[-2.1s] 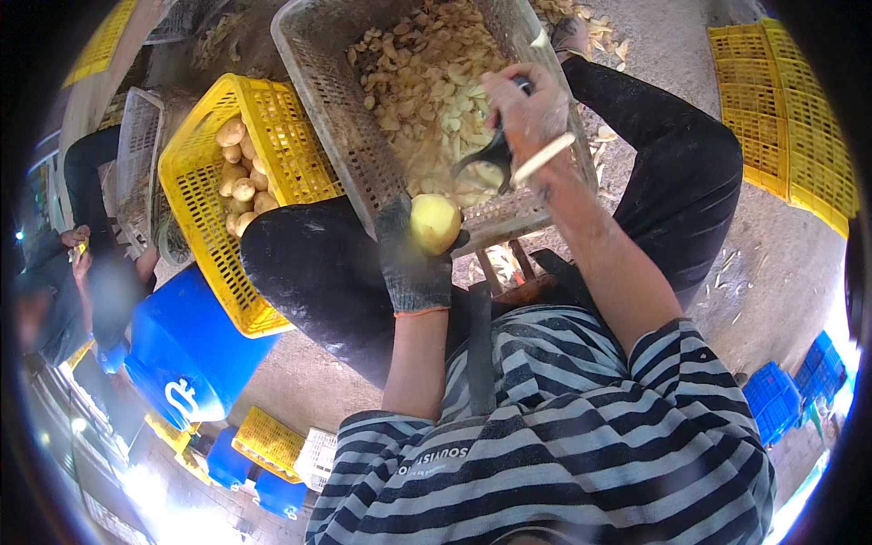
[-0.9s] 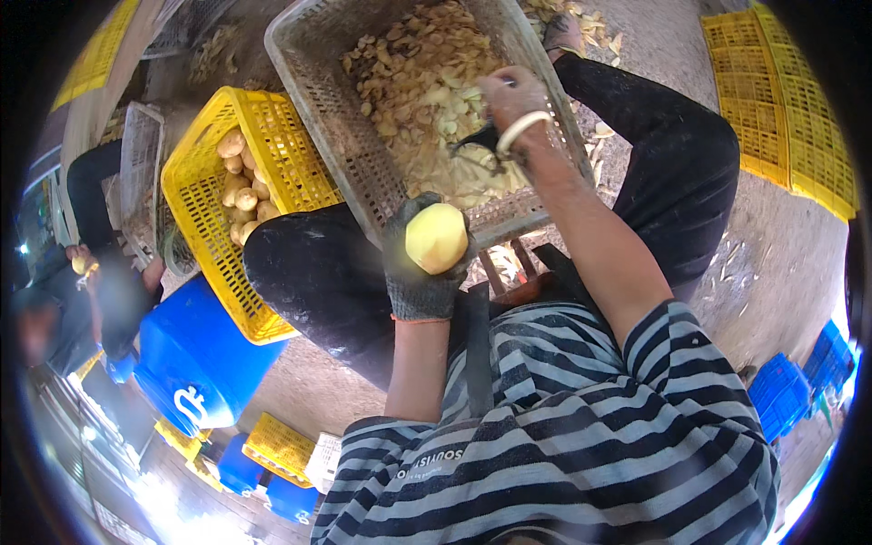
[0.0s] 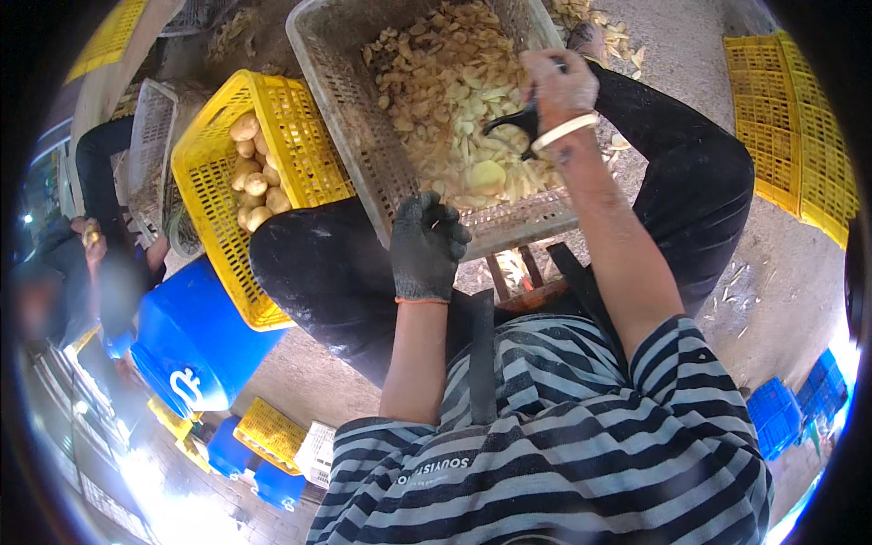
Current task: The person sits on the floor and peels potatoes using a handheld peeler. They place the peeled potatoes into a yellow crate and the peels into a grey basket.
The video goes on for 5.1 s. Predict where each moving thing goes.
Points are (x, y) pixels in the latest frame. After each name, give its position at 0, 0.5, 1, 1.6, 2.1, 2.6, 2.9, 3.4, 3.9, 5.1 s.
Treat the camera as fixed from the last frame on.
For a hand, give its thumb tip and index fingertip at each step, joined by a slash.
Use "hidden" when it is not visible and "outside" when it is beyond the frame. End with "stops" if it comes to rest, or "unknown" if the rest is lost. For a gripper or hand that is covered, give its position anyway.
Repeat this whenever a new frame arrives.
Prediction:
black Y-shaped peeler: (525, 120) (546, 105) (542, 115) (557, 106) (519, 153) (541, 126) (515, 138) (543, 143) (510, 176) (500, 155)
yellow peeled potato: (486, 177) (486, 177) (474, 163) (472, 136) (481, 157) (468, 168) (461, 170) (456, 162) (464, 169) (478, 178)
left hand: (422, 198)/(434, 198) (471, 170)/(449, 162) (488, 163)/(469, 162) (412, 117)/(465, 107) (439, 132)/(474, 131) (428, 145)/(459, 145) (408, 150)/(442, 142) (410, 150)/(436, 133) (452, 154)/(467, 147) (439, 155)/(475, 142)
right hand: (530, 58)/(533, 58) (561, 49)/(553, 60) (546, 56)/(542, 67) (577, 45)/(570, 56) (533, 59)/(534, 83) (552, 48)/(553, 67) (514, 58)/(524, 80) (532, 63)/(538, 75) (479, 98)/(490, 123) (486, 68)/(497, 91)

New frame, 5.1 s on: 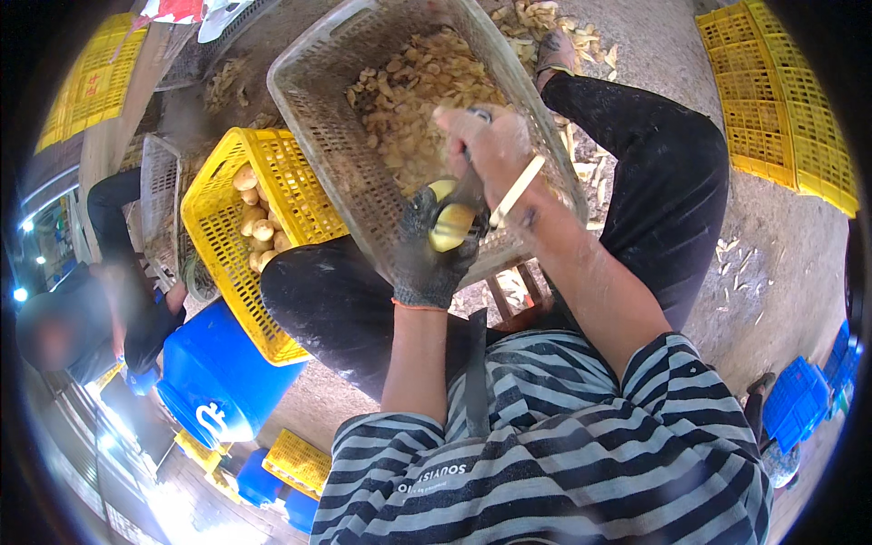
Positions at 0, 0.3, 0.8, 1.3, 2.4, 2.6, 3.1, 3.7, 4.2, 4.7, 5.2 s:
black Y-shaped peeler: (467, 191) (517, 136) (479, 200) (486, 154) (492, 149) (495, 146) (454, 206) (480, 164) (471, 163) (500, 197) (479, 245)
yellow peeled potato: (448, 215) (464, 232) (427, 217) (454, 238) (451, 237) (431, 233) (429, 230) (429, 238) (433, 241) (420, 230) (414, 226)
left hand: (416, 195)/(451, 177) (433, 208)/(469, 196) (382, 196)/(437, 190) (418, 202)/(451, 200) (411, 211)/(450, 209) (392, 210)/(441, 202) (390, 207)/(423, 197) (394, 217)/(428, 201) (389, 217)/(424, 209) (383, 216)/(399, 203) (371, 209)/(377, 195)
right hand: (443, 109)/(457, 129) (513, 71)/(521, 83) (465, 114)/(476, 127) (475, 94)/(479, 110) (474, 103)/(482, 117) (484, 91)/(497, 100) (435, 127)/(448, 140) (455, 84)/(466, 98) (443, 77)/(457, 85) (435, 133)/(457, 141) (418, 175)/(417, 196)

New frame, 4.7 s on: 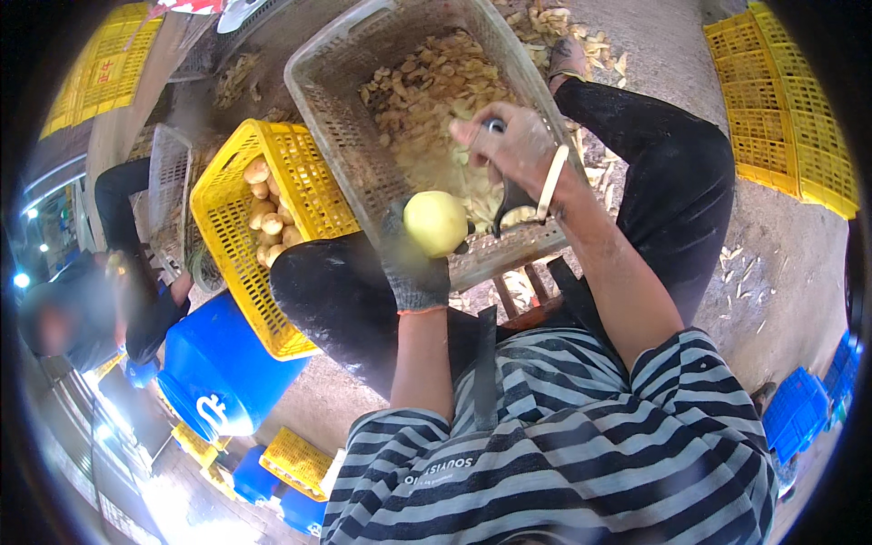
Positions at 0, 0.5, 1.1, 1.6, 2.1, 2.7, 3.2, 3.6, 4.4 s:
black Y-shaped peeler: (514, 193) (493, 240) (495, 239) (521, 230) (519, 238) (532, 216) (537, 208) (528, 214) (506, 162)
yellow peeled potato: (435, 223) (430, 218) (437, 201) (472, 157) (462, 174) (482, 132) (492, 118) (470, 153) (161, 437)
left hand: (399, 208)/(414, 196) (389, 200)/(395, 186) (381, 190)/(371, 173) (392, 184)/(390, 167) (494, 199)/(426, 143) (473, 241)/(476, 202) (434, 192)/(400, 162) (504, 174)/(434, 123) (164, 430)/(163, 439)
right hand: (454, 129)/(474, 138) (436, 168)/(433, 190) (456, 148)/(426, 186) (482, 115)/(440, 169) (475, 125)/(447, 164) (507, 96)/(461, 132) (526, 85)/(463, 121) (484, 120)/(465, 132) (487, 113)/(480, 123)

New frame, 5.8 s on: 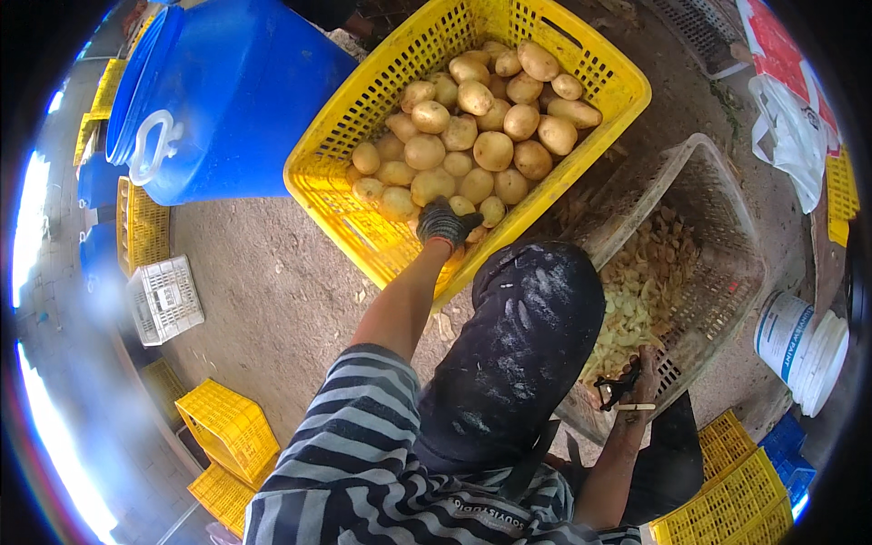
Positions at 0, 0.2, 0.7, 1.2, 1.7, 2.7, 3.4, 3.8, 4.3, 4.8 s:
black Y-shaped peeler: (620, 387) (633, 379) (651, 375) (675, 445) (665, 390) (647, 407) (658, 384) (625, 415) (646, 382) (622, 429)
large oval potato: (435, 189) (443, 178) (468, 227) (632, 415) (612, 420) (595, 397) (581, 393) (593, 391) (591, 416) (590, 397)
left hand: (480, 218)/(443, 197) (461, 187)/(444, 173) (449, 260)/(484, 178) (629, 436)/(658, 399) (611, 438)/(628, 406) (618, 370)/(622, 385) (604, 365)/(602, 370) (616, 365)/(624, 385) (619, 381)/(624, 404) (614, 371)/(618, 380)
right hand: (645, 346)/(642, 349) (659, 347)/(655, 351) (683, 351)/(676, 352) (732, 417)/(719, 417) (707, 366)/(697, 371) (691, 379)/(683, 382) (692, 359)/(681, 365) (669, 373)/(657, 382) (685, 354)/(673, 361) (668, 385)/(653, 395)

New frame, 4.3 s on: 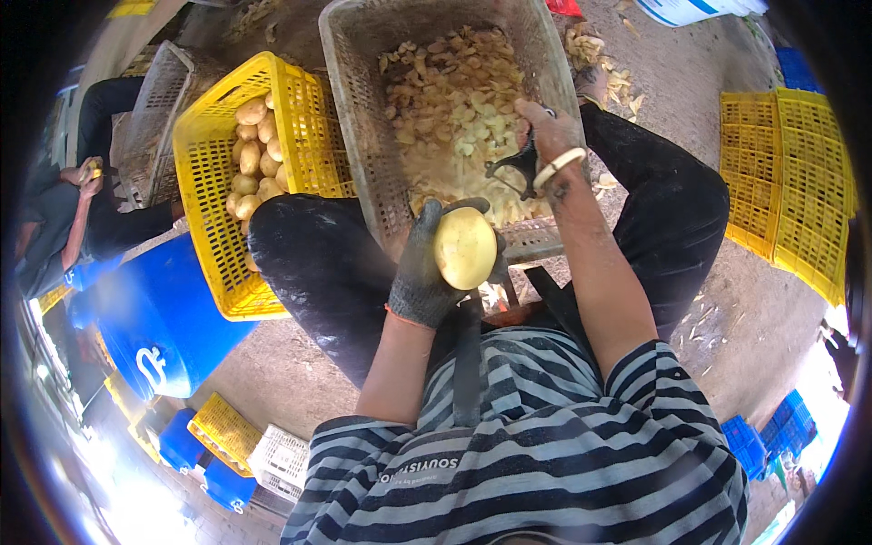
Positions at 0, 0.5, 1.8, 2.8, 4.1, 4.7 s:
black Y-shaped peeler: (523, 162) (478, 230) (467, 195) (477, 221) (448, 198) (477, 249)
large oval potato: (465, 248) (457, 234) (451, 246) (449, 249) (438, 260) (439, 234)
left hand: (423, 204)/(483, 206) (426, 200)/(455, 198) (428, 223)/(435, 213) (422, 207)/(446, 207) (429, 218)/(459, 221) (413, 200)/(456, 199)
right hand: (517, 102)/(520, 119) (452, 153)/(467, 174) (431, 145)/(443, 161) (450, 149)/(460, 169) (413, 146)/(424, 162) (462, 172)/(471, 184)

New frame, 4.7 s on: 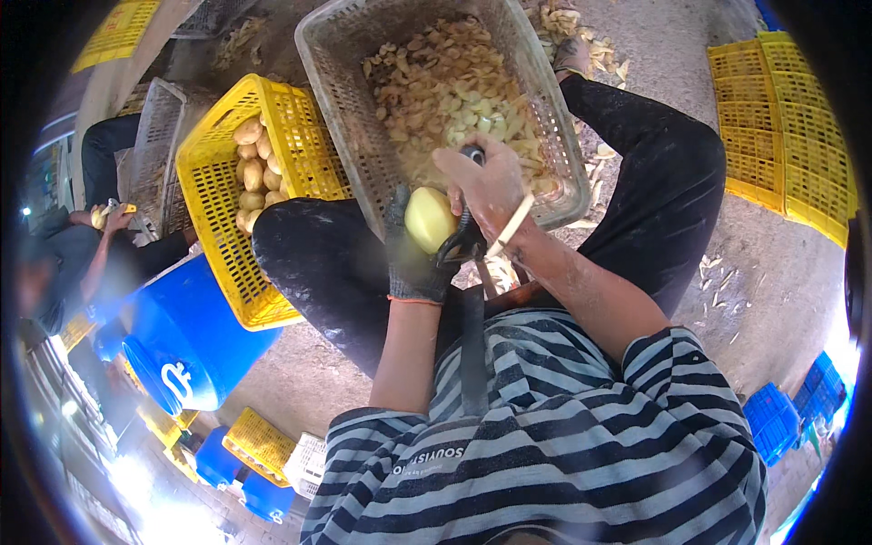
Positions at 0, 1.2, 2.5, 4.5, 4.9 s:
black Y-shaped peeler: (467, 229) (453, 161) (445, 156) (472, 150) (477, 186)
large oval potato: (429, 219) (466, 253) (465, 255) (436, 226) (435, 230)
left hand: (401, 191)/(442, 184) (435, 210)/(464, 207) (421, 209)/(458, 210) (396, 196)/(433, 193) (399, 203)/(420, 196)
right hand: (441, 156)/(453, 167) (436, 104)/(446, 113) (429, 126)/(423, 121) (452, 101)/(456, 103) (453, 112)/(462, 129)

